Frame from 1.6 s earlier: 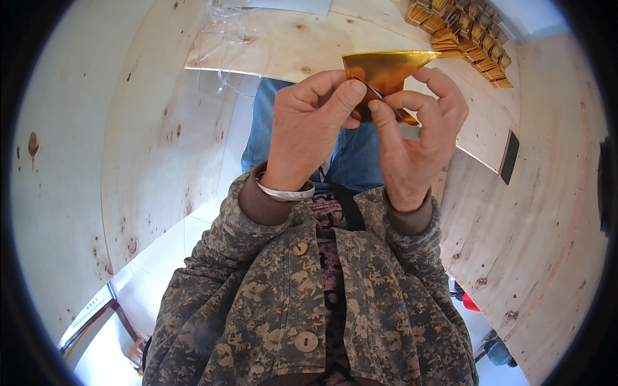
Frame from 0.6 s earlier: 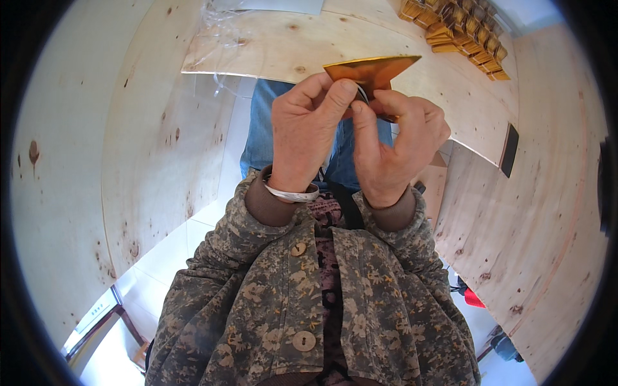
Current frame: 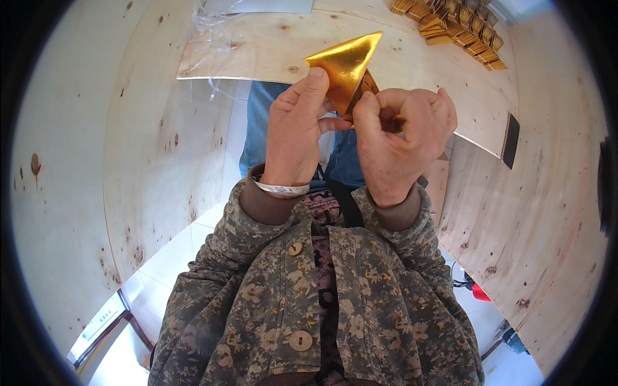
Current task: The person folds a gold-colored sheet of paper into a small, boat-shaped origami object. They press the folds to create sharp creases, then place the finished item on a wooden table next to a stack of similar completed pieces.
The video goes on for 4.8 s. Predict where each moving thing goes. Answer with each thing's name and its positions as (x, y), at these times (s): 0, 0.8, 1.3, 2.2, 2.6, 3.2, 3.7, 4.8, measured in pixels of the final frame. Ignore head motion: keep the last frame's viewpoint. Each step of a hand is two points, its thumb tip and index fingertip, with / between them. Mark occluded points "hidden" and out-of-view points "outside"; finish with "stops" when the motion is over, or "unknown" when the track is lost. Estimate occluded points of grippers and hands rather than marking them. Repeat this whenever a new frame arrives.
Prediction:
gold origami boat: (355, 77) (347, 78) (352, 75) (348, 93) (356, 84) (343, 77) stops
left hand: (313, 71)/(340, 71) (302, 66)/(331, 67) (326, 76)/(337, 71) (318, 100)/(326, 87) (313, 96)/(310, 67) (302, 75)/(315, 70) (299, 74)/(312, 73) (308, 76)/(315, 74)
right hand: (368, 97)/(374, 106) (367, 112)/(376, 105) (366, 106)/(387, 87) (371, 127)/(350, 105) (361, 110)/(345, 107) (351, 118)/(340, 120) (391, 98)/(372, 111) (389, 101)/(410, 75)

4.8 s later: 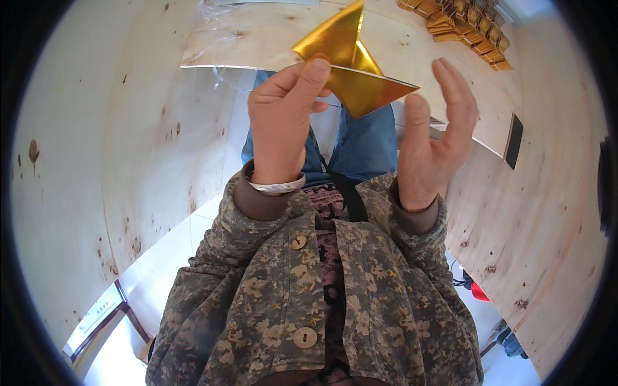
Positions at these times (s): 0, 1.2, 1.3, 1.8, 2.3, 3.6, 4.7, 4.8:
gold origami boat: (352, 69) (365, 75) (358, 78) (333, 64) (362, 62) (352, 50) (359, 56) (358, 57)
left hand: (319, 64)/(325, 63) (324, 64)/(345, 68) (317, 63)/(338, 65) (325, 71)/(325, 65) (336, 80)/(322, 60) (369, 99)/(357, 59) (374, 59)/(365, 27) (375, 61)/(366, 27)
right hand: (400, 92)/(421, 68) (373, 98)/(393, 94) (379, 98)/(402, 89) (395, 76)/(408, 69) (394, 54)/(387, 54) (355, 56)/(363, 34) (354, 60)/(361, 34) (354, 61)/(361, 35)

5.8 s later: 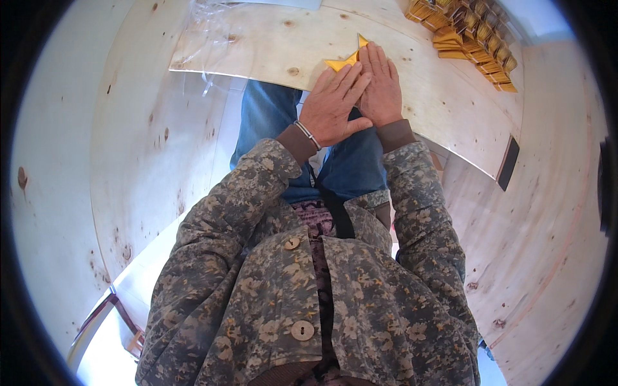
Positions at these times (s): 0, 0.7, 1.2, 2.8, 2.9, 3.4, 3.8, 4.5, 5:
left hand: (375, 127)/(367, 74) (342, 91)/(333, 63) (364, 116)/(353, 76) (345, 102)/(345, 73) (340, 101)/(343, 73) (341, 104)/(339, 71) (364, 81)/(364, 46) (367, 74)/(366, 42) (360, 88)/(355, 47)

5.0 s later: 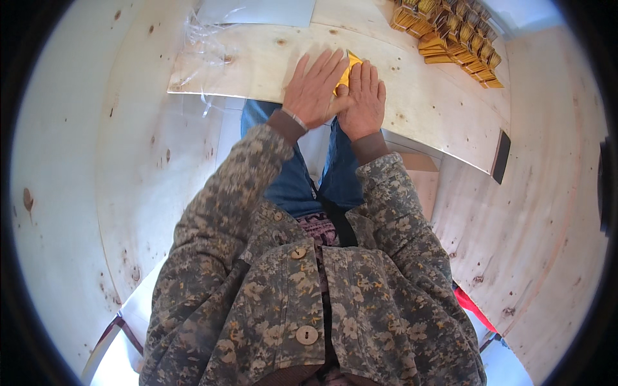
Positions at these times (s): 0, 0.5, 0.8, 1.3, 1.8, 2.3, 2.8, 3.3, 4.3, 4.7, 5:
gold origami boat: (346, 75) (342, 78) (330, 99) (358, 105) (353, 111) (341, 120) (374, 113) (386, 133) (361, 122) (379, 104) (407, 67)
left hand: (353, 101)/(346, 61) (340, 117)/(324, 80) (316, 114)/(307, 88) (316, 94)/(319, 95) (322, 98)/(323, 101) (314, 90)/(319, 95) (336, 97)/(346, 94) (348, 108)/(360, 112) (332, 99)/(342, 99) (350, 82)/(347, 68) (394, 63)/(396, 53)
right hand: (339, 86)/(358, 63) (335, 88)/(357, 66) (323, 112)/(344, 78) (374, 105)/(353, 89) (367, 115)/(359, 113) (358, 127)/(355, 139) (339, 132)/(339, 122) (351, 137)/(350, 124) (348, 138)/(350, 120) (386, 119)/(383, 125) (409, 80)/(408, 85)

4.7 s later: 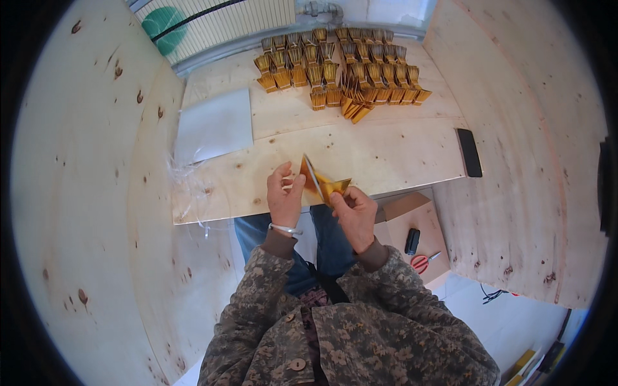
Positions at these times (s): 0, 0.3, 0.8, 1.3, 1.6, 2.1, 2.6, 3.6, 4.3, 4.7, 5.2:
gold origami boat: (323, 184) (335, 139) (352, 116) (355, 107) (354, 106) (357, 111) stops
left hand: (298, 176)/(292, 166) (323, 143)/(323, 132) (343, 116)/(345, 110) (345, 107)/(344, 102) (346, 112)/(343, 105) (352, 123)/(343, 113) (354, 119)/(346, 112) (352, 118)/(346, 112) (230, 161)/(221, 144) (222, 155)/(221, 141) (223, 150)/(221, 145)
right hand: (333, 193)/(335, 199) (341, 150)/(343, 154) (347, 129)/(352, 127) (350, 117)/(353, 117) (351, 114)/(354, 116) (362, 97)/(367, 98) (358, 92)/(366, 95) (367, 96)/(370, 94) (337, 178)/(336, 172) stops

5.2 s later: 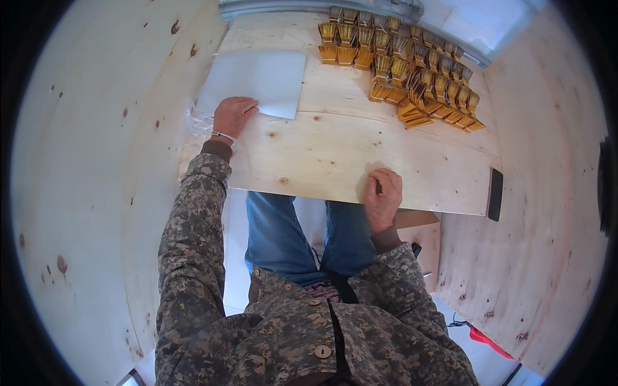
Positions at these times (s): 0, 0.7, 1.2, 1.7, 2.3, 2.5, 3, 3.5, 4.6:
gold foil sheet with white back: (254, 84) (255, 83) (319, 144) (351, 166) (349, 172) (347, 171) (341, 166) (336, 163) (332, 165)
left hand: (255, 110)/(254, 104) (250, 109)/(249, 99) (274, 175)/(278, 168) (295, 161)/(290, 146) (310, 168)/(302, 150) (335, 186)/(324, 163) (341, 192)/(319, 165) (333, 190)/(308, 163) (335, 186)/(307, 159)
right hand: (373, 179)/(373, 174) (298, 114)/(291, 95) (371, 188)/(363, 174) (399, 186)/(394, 186) (401, 180)/(408, 174) (400, 175)/(408, 167) (392, 178)/(395, 170) (387, 179)/(395, 166) (389, 178)/(395, 163)

